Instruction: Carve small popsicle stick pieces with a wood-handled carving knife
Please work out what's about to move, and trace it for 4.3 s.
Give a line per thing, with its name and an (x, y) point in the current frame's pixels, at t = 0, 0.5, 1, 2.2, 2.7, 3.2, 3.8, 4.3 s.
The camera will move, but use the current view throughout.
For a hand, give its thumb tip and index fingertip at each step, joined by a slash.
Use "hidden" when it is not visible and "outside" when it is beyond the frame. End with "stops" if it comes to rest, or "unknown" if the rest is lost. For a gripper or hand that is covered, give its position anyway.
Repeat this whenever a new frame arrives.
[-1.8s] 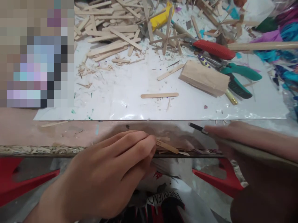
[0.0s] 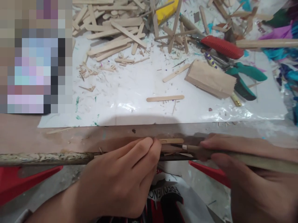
wood-handled carving knife: (237, 159) (232, 169) (235, 169) (198, 178) (213, 178) (210, 180) (203, 186) (217, 177)
left hand: (155, 164)/(159, 150) (156, 163)/(161, 152) (146, 141)/(158, 150) (154, 150)/(159, 156) (152, 150)/(157, 157) (148, 148)/(158, 155) (150, 150)/(158, 155) (149, 148)/(157, 157)
right hand: (206, 143)/(203, 145) (194, 159)/(190, 156) (198, 159)/(195, 152) (182, 175)/(183, 165) (198, 165)/(182, 160) (194, 164)/(181, 161) (180, 175)/(177, 167) (202, 165)/(187, 165)

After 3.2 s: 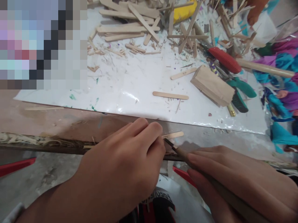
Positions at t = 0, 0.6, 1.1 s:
wood-handled carving knife: (212, 182) (201, 189) (217, 180)
right hand: (194, 165)/(181, 160) (176, 176)/(175, 168) (200, 167)/(187, 165)

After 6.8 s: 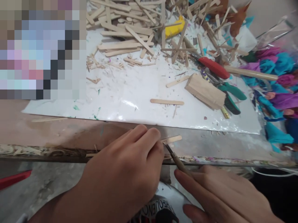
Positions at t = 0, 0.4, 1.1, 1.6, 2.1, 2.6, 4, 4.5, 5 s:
wood-handled carving knife: (193, 180) (187, 168) (203, 202) (201, 200) (245, 196) (283, 208) hidden (218, 159) (214, 157)
wooden popsicle stick: (169, 141) (168, 140) (168, 140) (167, 139) (168, 140) (215, 152) (170, 146) stops
left hand: (145, 149)/(153, 160) (145, 151)/(155, 159) (143, 148)/(156, 152) (147, 151)/(154, 162) (143, 145)/(163, 150) (190, 152)/(208, 129) (141, 149)/(154, 165) (137, 151)/(154, 166) (139, 151)/(148, 171)
right hand: (189, 193)/(171, 175) (192, 180)/(173, 179) (190, 181)/(172, 171) (180, 182)/(170, 165) (212, 175)/(225, 165) (229, 186)/(264, 183) unknown

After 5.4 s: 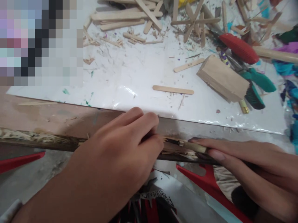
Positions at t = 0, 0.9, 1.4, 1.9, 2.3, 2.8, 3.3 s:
left hand: (139, 140)/(146, 165) (140, 143)/(146, 164) (140, 142)/(150, 158) stops
right hand: (209, 149)/(193, 149) (211, 152)/(191, 147) (207, 152)/(188, 144) (212, 152)/(192, 146) (214, 152)/(194, 147) (208, 150)/(188, 143) (206, 150)/(188, 146)

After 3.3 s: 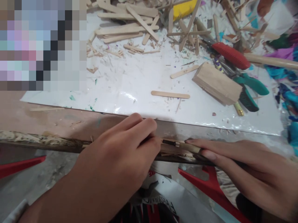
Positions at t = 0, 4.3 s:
wood-handled carving knife: (219, 155) (224, 189)
left hand: (143, 142)/(151, 161) (145, 150)/(153, 158)
right hand: (203, 151)/(186, 148) (216, 180)/(209, 155)

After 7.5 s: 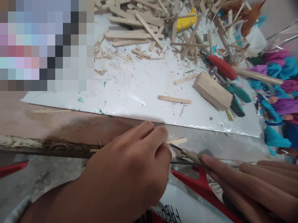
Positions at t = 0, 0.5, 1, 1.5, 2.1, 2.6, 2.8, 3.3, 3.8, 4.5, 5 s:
wood-handled carving knife: hidden hidden (252, 150) (258, 128) (236, 123) (234, 124) (236, 131) (238, 143) (250, 134) (235, 136) (234, 137)
wooden popsicle stick: (174, 142) (174, 142) (174, 142) (176, 145) (175, 144) (175, 144) (174, 145) (169, 146) (173, 145) stops
left hand: (151, 152)/(159, 161) (147, 147)/(158, 162) (151, 147)/(159, 161) (155, 142)/(165, 151) (156, 139)/(161, 150) (156, 139)/(159, 153) (151, 138)/(158, 155) (145, 138)/(155, 156) (153, 140)/(160, 156) (154, 140)/(159, 152) (152, 139)/(159, 150)

